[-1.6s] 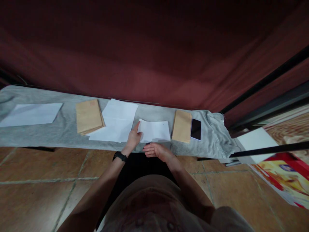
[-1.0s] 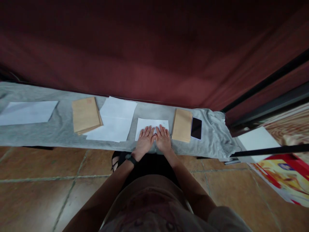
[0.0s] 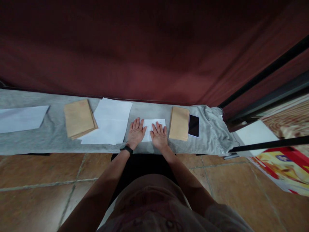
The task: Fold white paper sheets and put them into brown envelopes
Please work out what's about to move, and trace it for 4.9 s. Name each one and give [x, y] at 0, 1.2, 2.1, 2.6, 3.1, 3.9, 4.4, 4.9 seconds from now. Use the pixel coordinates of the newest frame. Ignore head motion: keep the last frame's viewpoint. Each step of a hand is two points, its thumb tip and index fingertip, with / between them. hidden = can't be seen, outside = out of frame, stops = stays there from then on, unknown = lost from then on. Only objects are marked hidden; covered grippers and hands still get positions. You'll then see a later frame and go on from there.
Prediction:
left hand: [145, 128]/[142, 120] [143, 132]/[141, 124] [154, 130]/[152, 123] [153, 126]/[151, 119] [151, 137]/[151, 129] [151, 148]/[152, 141] [150, 148]/[152, 140] [149, 149]/[148, 137]
right hand: [151, 132]/[153, 125] [153, 131]/[159, 124] [153, 142]/[156, 133] [153, 142]/[157, 133] [153, 143]/[157, 133] [147, 128]/[147, 122] [150, 142]/[151, 133] [152, 147]/[155, 137]

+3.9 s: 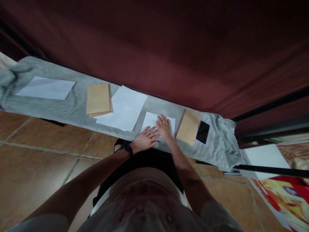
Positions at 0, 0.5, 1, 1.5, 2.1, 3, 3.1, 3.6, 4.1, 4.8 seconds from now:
left hand: [157, 143]/[160, 136] [157, 143]/[160, 136] [156, 143]/[157, 131] [152, 138]/[151, 126] [159, 129]/[157, 120] [155, 127]/[154, 119] [155, 127]/[154, 119] [164, 129]/[163, 122] [153, 126]/[152, 118] [149, 127]/[146, 120]
right hand: [157, 123]/[158, 117] [158, 136]/[160, 128] [158, 142]/[163, 133] [162, 147]/[168, 138] [162, 146]/[168, 138] [162, 127]/[168, 121] [162, 130]/[168, 124] [162, 135]/[166, 127] stops

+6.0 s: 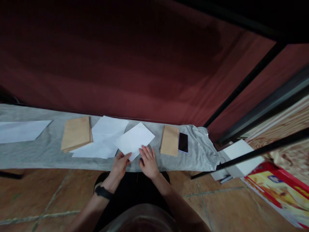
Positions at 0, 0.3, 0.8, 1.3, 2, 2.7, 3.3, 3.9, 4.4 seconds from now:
folded white paper sheet: [135, 141] [139, 146] [140, 147] [141, 146] [141, 144] stops
left hand: [133, 153]/[130, 151] [142, 159]/[139, 162] [134, 162]/[136, 146] [131, 157]/[134, 154] [130, 146]/[131, 149] [131, 144]/[131, 144] [142, 148]/[143, 141] [138, 149]/[137, 141] [142, 147]/[140, 141]
right hand: [141, 160]/[139, 149] [148, 153]/[142, 148] [150, 157]/[142, 152] [152, 160]/[145, 154] [149, 149]/[152, 144] [149, 147]/[151, 139] [143, 152]/[142, 144] [142, 149]/[144, 142] [147, 152]/[149, 144]

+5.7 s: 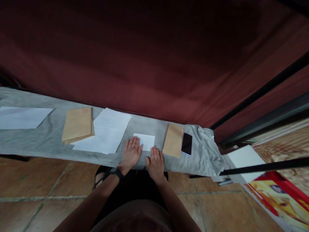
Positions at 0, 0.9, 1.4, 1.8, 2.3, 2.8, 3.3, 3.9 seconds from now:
folded white paper sheet: [144, 142] [146, 141] [143, 148] [149, 142] [138, 143] [133, 144] [132, 142] [138, 139]
left hand: [142, 148]/[141, 139] [139, 146]/[134, 137] unknown
right hand: [148, 158]/[152, 148] [148, 158]/[151, 148] [149, 157]/[151, 148] [153, 145]/[149, 144] [148, 151]/[147, 146] [147, 154]/[146, 146] [141, 146]/[143, 139] [146, 147]/[148, 139]

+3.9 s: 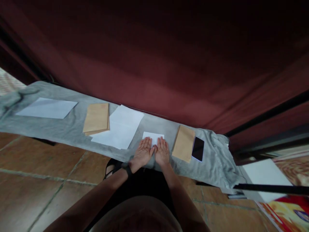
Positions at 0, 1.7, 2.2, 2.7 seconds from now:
brown envelope: [96, 117] hidden [134, 143] [146, 146]
right hand: [156, 147]/[159, 139] [149, 146]/[153, 139] [151, 149]/[145, 147] [158, 151]/[155, 149]

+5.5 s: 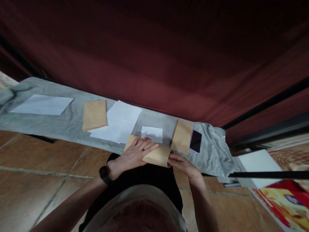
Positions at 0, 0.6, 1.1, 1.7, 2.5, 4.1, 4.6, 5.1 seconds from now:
brown envelope: [148, 152] [131, 131] [127, 132] [127, 133] [128, 134] [150, 133] [151, 130] [154, 130]
left hand: [145, 160]/[157, 146] [129, 138]/[136, 121] [128, 141]/[136, 124] [127, 142]/[135, 125] [129, 143]/[133, 124] [145, 142]/[148, 127] [153, 142]/[150, 139] [153, 143]/[151, 138]
right hand: [166, 161]/[166, 161] [148, 138]/[150, 132] [155, 137]/[163, 132] [159, 138]/[161, 136] unknown

